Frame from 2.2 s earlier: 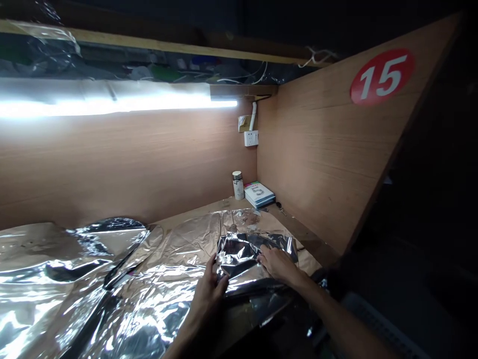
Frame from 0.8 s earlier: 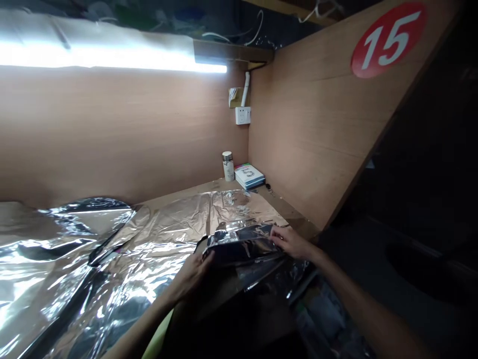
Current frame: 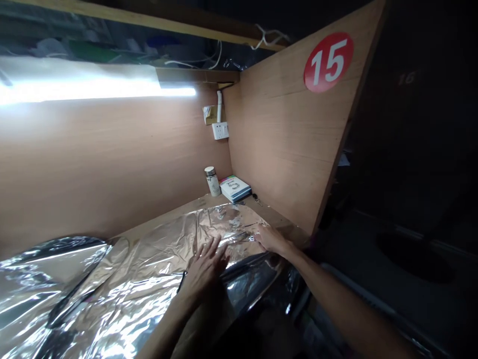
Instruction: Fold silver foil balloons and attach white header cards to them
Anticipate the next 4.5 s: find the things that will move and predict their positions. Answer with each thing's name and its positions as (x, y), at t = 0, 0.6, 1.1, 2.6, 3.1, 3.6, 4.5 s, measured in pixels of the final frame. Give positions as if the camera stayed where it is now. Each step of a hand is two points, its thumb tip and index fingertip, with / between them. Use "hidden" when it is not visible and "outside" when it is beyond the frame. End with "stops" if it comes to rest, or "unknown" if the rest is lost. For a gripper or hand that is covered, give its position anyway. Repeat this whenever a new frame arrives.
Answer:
silver foil balloon: (238, 253) (245, 274) (233, 350) hidden hidden hidden outside
white card sleeve with colorful stripe: (0, 0) hidden hidden hidden hidden outside (138, 341)
left hand: (222, 262)/(225, 247) (230, 288)/(230, 267) (218, 347)/(234, 334) unknown
right hand: (255, 236)/(257, 235) (260, 273)/(259, 272) (241, 336)/(234, 332) unknown

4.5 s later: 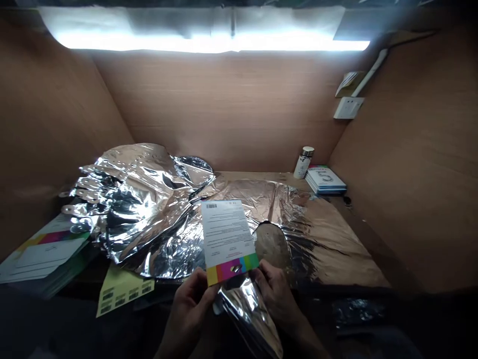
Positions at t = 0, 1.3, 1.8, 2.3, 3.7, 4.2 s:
silver foil balloon: (248, 314) (233, 275) (239, 280) (260, 267) hidden hidden
white card sleeve with colorful stripe: (228, 240) (226, 235) (239, 238) (249, 239) (269, 251) (268, 249)
left hand: (216, 284)/(214, 282) (216, 234)/(248, 230) (226, 235)/(253, 229) (235, 234)/(263, 232) (264, 280)/(262, 288) (263, 268)/(258, 278)
right hand: (253, 267)/(255, 283) (239, 276)/(228, 264) (238, 307)/(242, 269) (241, 316)/(249, 274) (282, 278)/(283, 277) (281, 270)/(280, 269)

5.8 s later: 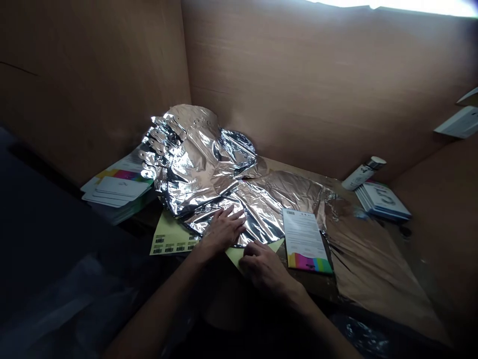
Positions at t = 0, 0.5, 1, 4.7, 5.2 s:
silver foil balloon: (291, 192) (291, 192) (291, 192) (314, 216) (329, 232)
left hand: (245, 227)/(248, 221) (242, 228)/(246, 220) (280, 245)/(292, 238) (356, 194)/(350, 194) (369, 264)/(359, 249)
right hand: (245, 265)/(245, 273) (288, 259)/(285, 249) (323, 261)/(312, 254) (377, 247)/(373, 237) (407, 239)/(411, 251)

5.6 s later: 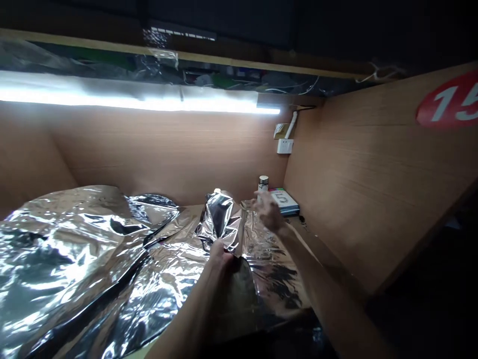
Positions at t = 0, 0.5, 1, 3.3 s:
silver foil balloon: (223, 224) (210, 236) (129, 267) (266, 257)
left hand: (230, 226)/(234, 227) (215, 254)/(211, 244) (87, 288)/(83, 270) (252, 321)/(262, 323)
right hand: (252, 202)/(251, 195) (230, 225)/(235, 223) (141, 302)/(124, 294) unknown

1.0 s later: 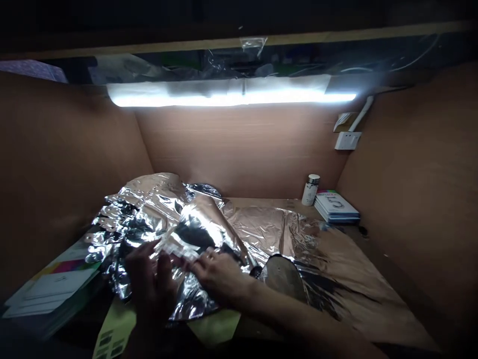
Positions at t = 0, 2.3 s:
silver foil balloon: (198, 244) (327, 267)
left hand: (173, 255)/(169, 239) (314, 332)/(326, 339)

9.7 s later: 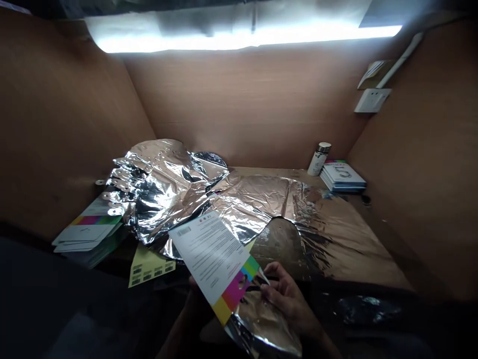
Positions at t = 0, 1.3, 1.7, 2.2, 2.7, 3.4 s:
white card sleeve with colorful stripe: (214, 261) (271, 240) (268, 252) (270, 244) (269, 242) (276, 240)
left hand: (211, 277)/(239, 261) (255, 223)/(262, 217) (276, 252)/(277, 230) (262, 269)/(261, 274) (263, 259)/(260, 266) (268, 257)/(271, 247)
right hand: (264, 285)/(266, 277) (256, 286)/(264, 259) (280, 298)/(272, 271) (281, 269)/(282, 269) (282, 268)/(278, 266) (282, 283)/(277, 265)

